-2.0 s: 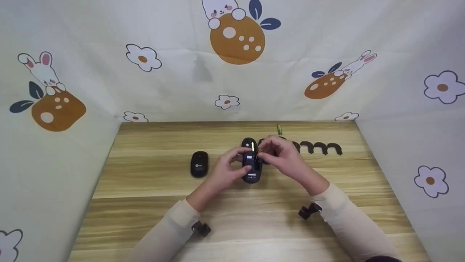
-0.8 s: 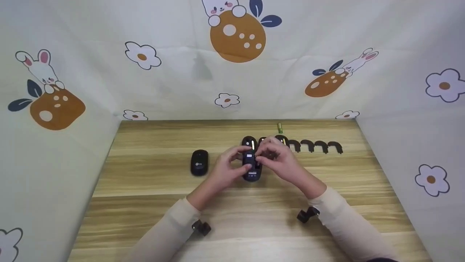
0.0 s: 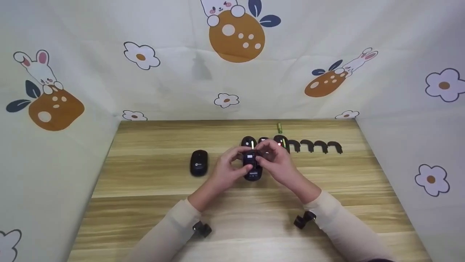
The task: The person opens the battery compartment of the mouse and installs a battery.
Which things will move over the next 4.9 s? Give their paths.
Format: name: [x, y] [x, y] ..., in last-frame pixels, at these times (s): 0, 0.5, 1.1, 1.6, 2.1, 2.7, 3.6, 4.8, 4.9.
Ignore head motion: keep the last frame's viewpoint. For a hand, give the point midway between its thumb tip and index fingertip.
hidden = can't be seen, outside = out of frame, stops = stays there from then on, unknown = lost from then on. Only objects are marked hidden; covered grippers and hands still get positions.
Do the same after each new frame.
black wireless mouse with white sticker: [252, 165] [250, 166] [248, 164] [244, 158] [238, 155] [232, 152] stops
black and gold battery: [256, 159] [255, 158] [253, 157] [249, 152] [242, 148] [235, 146] stops
left hand: [250, 160] [247, 159] [244, 159] [238, 161] [233, 157] [227, 154] stops
right hand: [254, 156] [248, 162] [247, 166] [243, 161] [238, 158] [230, 155] stops

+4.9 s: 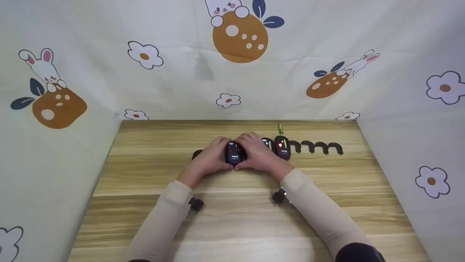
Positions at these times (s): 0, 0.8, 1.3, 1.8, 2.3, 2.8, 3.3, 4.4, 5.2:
black wireless mouse with logo: [196, 155] [196, 155] [201, 161] [201, 162] [201, 163] [206, 165] [218, 168] [242, 178] [248, 182]
left hand: [229, 155] [215, 157] [200, 158] [194, 163] [196, 165] [201, 167] [213, 169] [235, 179] [243, 183]
right hand: [231, 156] [223, 156] [208, 162] [200, 164] [197, 166] [202, 167] [215, 169] [237, 179] [244, 185]

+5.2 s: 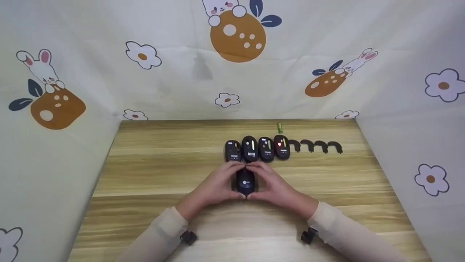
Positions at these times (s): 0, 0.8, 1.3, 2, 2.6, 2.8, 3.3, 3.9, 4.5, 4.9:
black wireless mouse with logo: [246, 181] [247, 177] [249, 176] [252, 174] [251, 173] [250, 172] [250, 174] [249, 177] [250, 180] [250, 181]
left hand: [242, 182] [245, 181] [243, 179] [243, 178] [242, 176] [242, 175] [244, 172] [245, 173] [245, 175] [245, 177]
right hand: [244, 184] [248, 179] [251, 179] [252, 176] [251, 175] [251, 175] [251, 171] [249, 171] [249, 172] [252, 164]

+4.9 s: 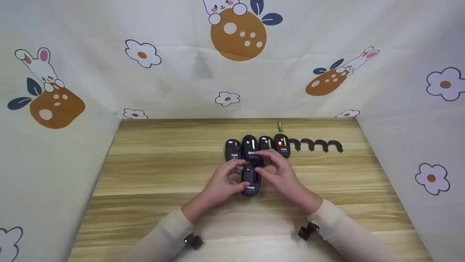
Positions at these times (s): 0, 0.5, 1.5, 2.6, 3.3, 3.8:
black curved battery cover: [255, 159] [260, 153] [293, 149] [329, 143] [346, 140] [349, 141]
right hand: [252, 164] [260, 156] [291, 152] [327, 145] [343, 143] [346, 144]

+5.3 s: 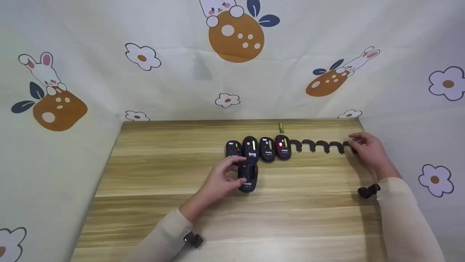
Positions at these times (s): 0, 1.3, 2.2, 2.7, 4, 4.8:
green and gold battery: [281, 128] [281, 128] [281, 126] [284, 125] [269, 139] [256, 154]
right hand: [346, 141] [283, 126] [275, 128] [279, 128] [265, 142] [254, 157]

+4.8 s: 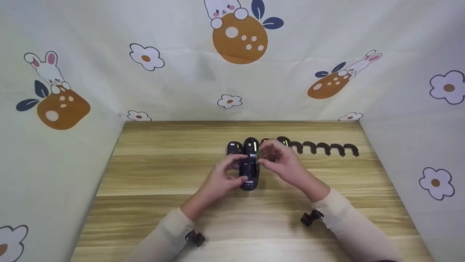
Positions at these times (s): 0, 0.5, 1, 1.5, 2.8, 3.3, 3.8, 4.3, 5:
black wireless mouse with logo: [249, 175] [249, 175] [248, 175] [249, 174] [247, 172] [243, 170] [235, 164] [226, 159] [218, 153]
green and gold battery: [259, 155] [255, 161] [254, 168] [254, 169] [251, 167] [247, 165] [240, 159] [230, 154] [222, 148]
left hand: [244, 170] [244, 171] [244, 170] [245, 170] [241, 166] [238, 168] [229, 166] [221, 161] [212, 156]
right hand: [256, 158] [251, 164] [250, 169] [250, 163] [245, 172] [242, 171] [235, 165] [227, 161] [217, 156]

